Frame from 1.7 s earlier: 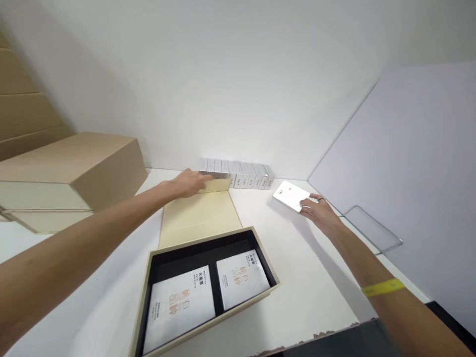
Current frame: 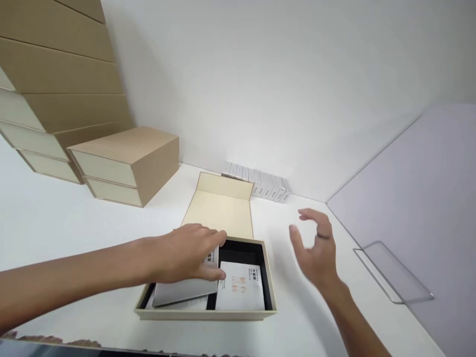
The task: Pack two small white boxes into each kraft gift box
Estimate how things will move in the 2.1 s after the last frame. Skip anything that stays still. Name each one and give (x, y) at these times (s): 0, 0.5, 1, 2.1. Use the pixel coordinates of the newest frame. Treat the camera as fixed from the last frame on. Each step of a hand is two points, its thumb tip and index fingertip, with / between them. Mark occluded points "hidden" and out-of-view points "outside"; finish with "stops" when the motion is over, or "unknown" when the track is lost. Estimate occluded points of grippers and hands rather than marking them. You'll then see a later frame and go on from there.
small white printed box: (186, 281) (196, 289) stops
small white printed box: (286, 190) (285, 191) (289, 191) (240, 252)
left hand: (223, 272)/(214, 253) (173, 342)/(214, 272) (177, 323)/(215, 264) unknown
right hand: (294, 228)/(301, 214) (281, 195)/(287, 190) (287, 195)/(293, 194) (239, 254)/(237, 222)

